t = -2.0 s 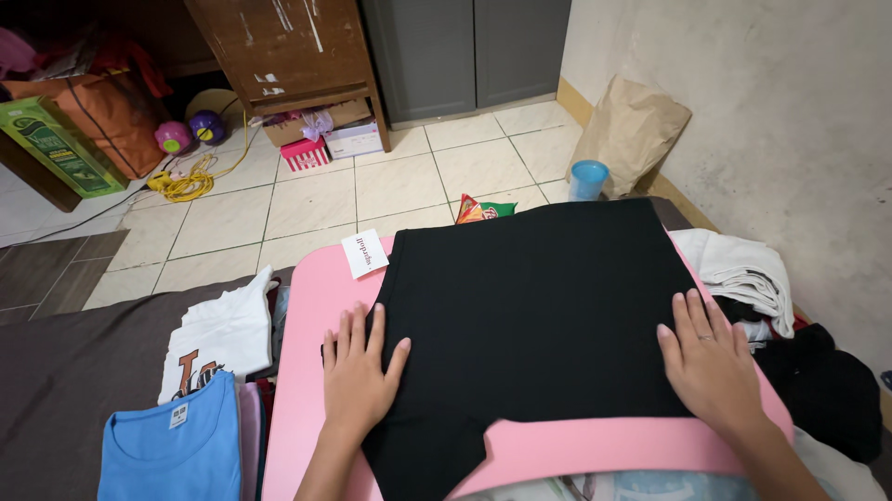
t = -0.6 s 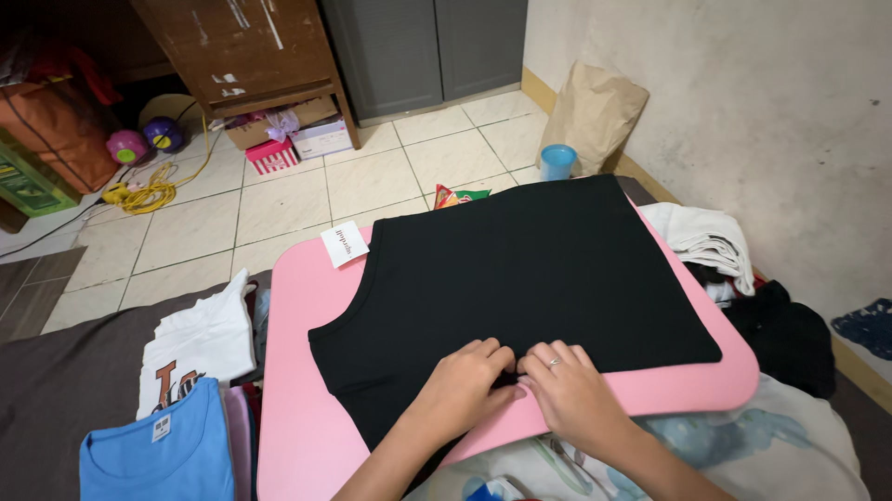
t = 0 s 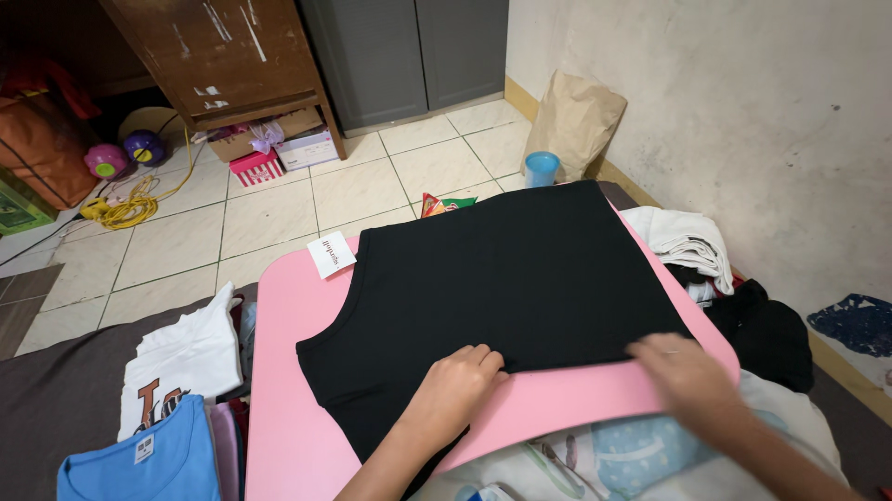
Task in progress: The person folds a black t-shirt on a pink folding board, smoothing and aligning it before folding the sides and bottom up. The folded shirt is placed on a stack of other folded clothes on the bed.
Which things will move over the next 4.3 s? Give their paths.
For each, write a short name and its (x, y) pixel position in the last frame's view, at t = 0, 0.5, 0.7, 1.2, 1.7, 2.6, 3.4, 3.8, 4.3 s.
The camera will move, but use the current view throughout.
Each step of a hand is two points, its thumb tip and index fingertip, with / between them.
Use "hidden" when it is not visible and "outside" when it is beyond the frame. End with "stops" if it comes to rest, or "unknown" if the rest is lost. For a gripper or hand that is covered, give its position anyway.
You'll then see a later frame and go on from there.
black t-shirt with white tag: (491, 289) (497, 295) (499, 297) (495, 311) (501, 322) (499, 325) (503, 319) (496, 329) (500, 303)
left hand: (501, 378)/(492, 375) (532, 321)/(521, 302) (504, 317)/(492, 278) (391, 355)/(365, 316) (451, 296)/(432, 264) (455, 254)/(431, 232) (508, 298)/(492, 267) (445, 319)/(415, 280) (436, 284)/(409, 254)
right hand: (656, 370)/(637, 349) (557, 318)/(548, 300) (516, 306)/(516, 271) (620, 315)/(635, 274) (534, 285)/(539, 256) (526, 247)/(539, 222) (562, 288)/(568, 259) (610, 305)/(620, 265) (609, 277)/(621, 243)

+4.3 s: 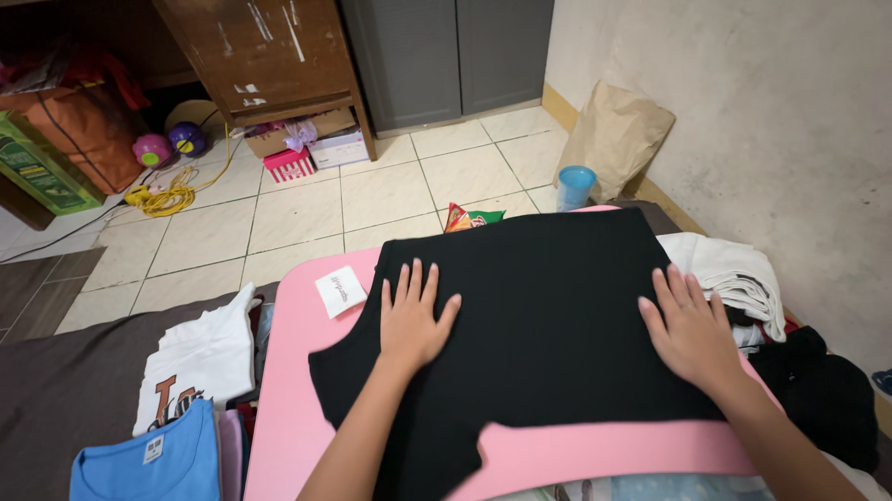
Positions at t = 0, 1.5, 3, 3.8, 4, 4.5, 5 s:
black t-shirt with white tag: (523, 323) (517, 308) (518, 305) (512, 301) (514, 302) (515, 306) (511, 314)
left hand: (456, 298)/(430, 264) (535, 357)/(522, 311) (512, 396)/(507, 381) (510, 387)/(500, 381) (508, 388)/(501, 378) (483, 403)/(495, 388) (419, 466)/(411, 441)
right hand: (643, 305)/(659, 269) (538, 328)/(547, 289) (524, 391)/(529, 384) (605, 410)/(588, 365) (529, 388)/(524, 378) (722, 394)/(699, 362) (477, 432)/(455, 401)

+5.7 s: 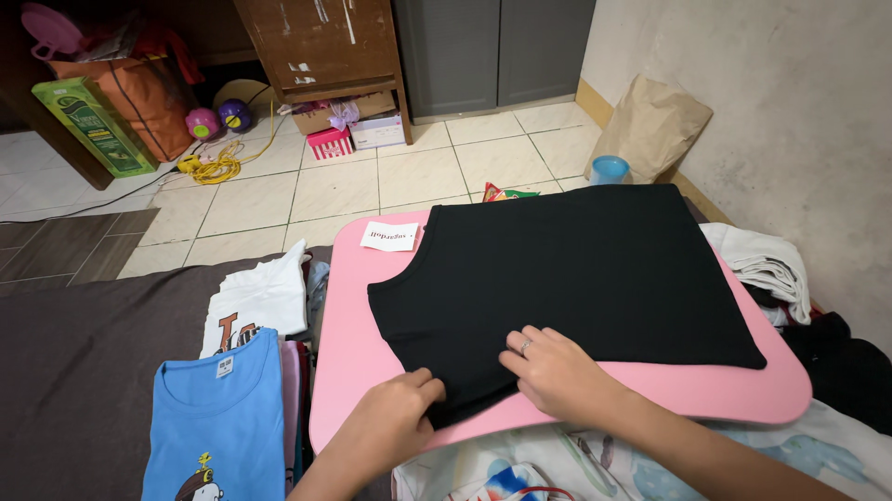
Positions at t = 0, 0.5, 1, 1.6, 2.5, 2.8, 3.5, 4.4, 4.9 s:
left hand: (425, 419)/(435, 403) (487, 301)/(476, 267) (421, 316)/(421, 280) (525, 332)/(507, 280) (545, 373)/(535, 355) (550, 356)/(540, 351) (573, 308)/(555, 307) (432, 298)/(412, 256) (525, 247)/(508, 215)
right hand: (523, 381)/(511, 368) (486, 306)/(476, 279) (675, 323)/(685, 277) (587, 320)/(601, 277) (567, 364)/(567, 358) (575, 362)/(573, 354) (636, 335)/(634, 318) (644, 303)/(667, 265) (538, 253)/(546, 220)

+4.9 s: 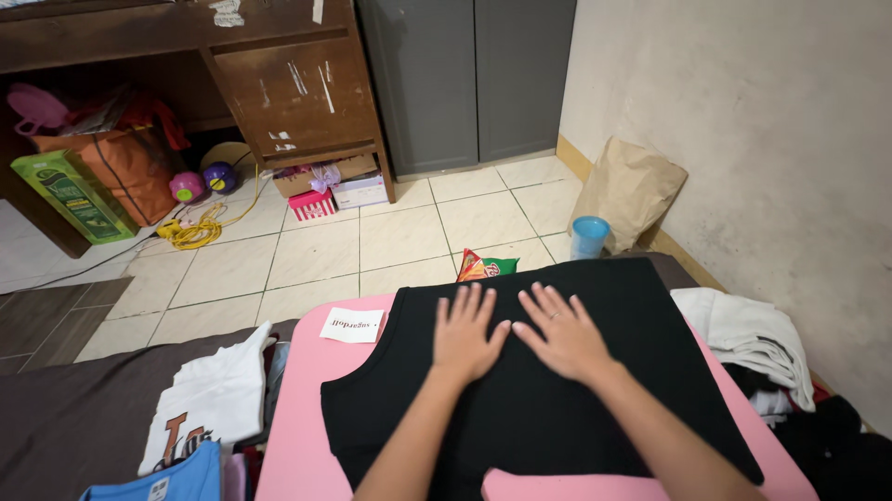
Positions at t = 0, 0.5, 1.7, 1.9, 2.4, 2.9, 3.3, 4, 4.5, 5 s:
left hand: (506, 323)/(488, 287) (452, 313)/(425, 288) (343, 409)/(346, 366) (353, 393)/(342, 354) (502, 391)/(481, 344) (449, 376)/(427, 340) (518, 405)/(502, 355) (325, 423)/(321, 378) (528, 386)/(519, 343) (400, 382)/(390, 340)
right hand: (521, 328)/(528, 291) (612, 294)/(630, 266) (667, 384)/(669, 342) (654, 383)/(663, 341) (556, 381)/(564, 341) (621, 380)/(637, 345) (540, 405)/(547, 354) (716, 390)/(725, 342) (528, 386)/(532, 345) (649, 384)/(657, 337)

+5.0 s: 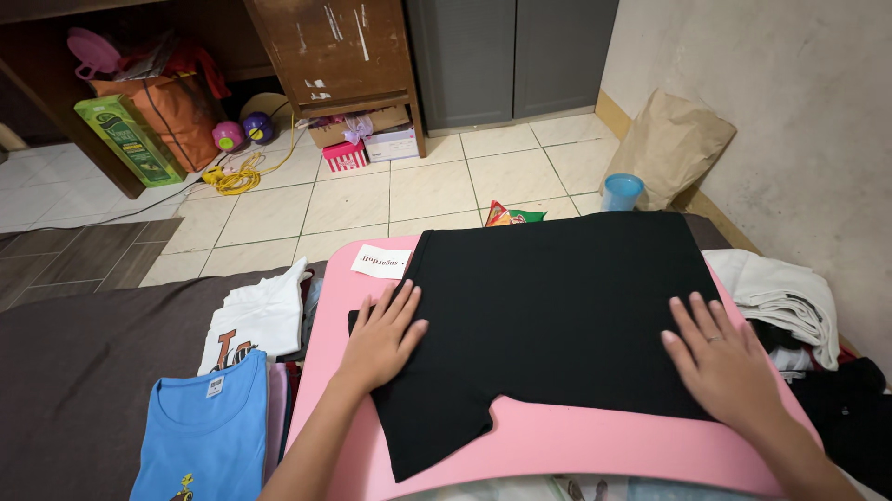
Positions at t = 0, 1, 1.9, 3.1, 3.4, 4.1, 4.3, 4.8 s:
black t-shirt with white tag: (551, 317) (553, 317) (545, 329) (555, 294) (564, 298) (565, 306) stops
left hand: (424, 325)/(416, 287) (394, 362)/(393, 327) (387, 403)/(410, 386) (407, 310)/(382, 297) (413, 321)/(389, 307) (402, 315)/(384, 308) (431, 314)/(412, 308) (522, 368)/(512, 325)
right hand: (666, 341)/(678, 298) (731, 401)/(725, 356) (759, 416)/(734, 389) (705, 313)/(733, 293) (731, 317)/(753, 296) (749, 334)/(758, 322) (723, 338)/(740, 315) (599, 362)/(610, 320)

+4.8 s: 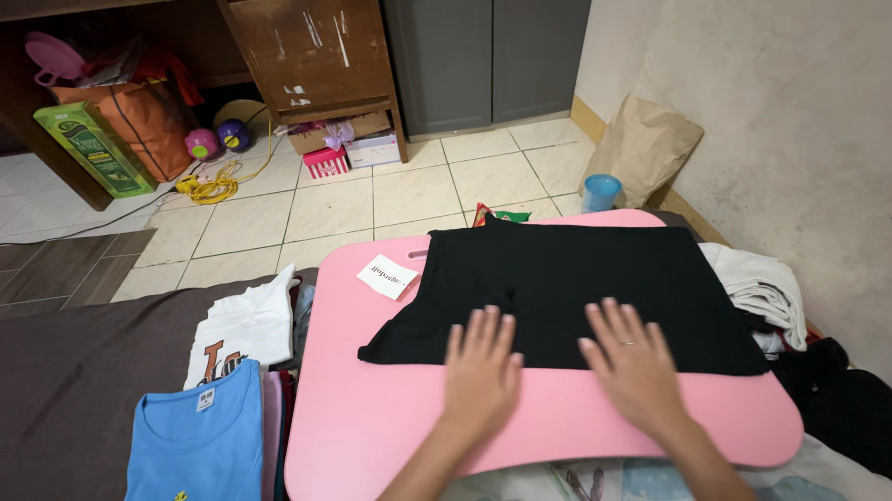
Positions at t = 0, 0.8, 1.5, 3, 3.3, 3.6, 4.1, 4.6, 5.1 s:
left hand: (514, 357)/(503, 315) (387, 355)/(371, 345) (384, 359)/(366, 355) (431, 345)/(412, 305) (534, 381)/(530, 340) (530, 395)/(520, 353) (410, 372)/(389, 337) (520, 364)/(521, 341) (528, 352)/(524, 347)
right hand: (588, 348)/(597, 307) (473, 288)/(468, 260) (449, 283)/(451, 268) (670, 344)/(682, 305) (604, 358)/(609, 319) (592, 388)/(598, 342) (699, 383)/(721, 342) (545, 361)/(544, 338) (556, 361)/(548, 341)

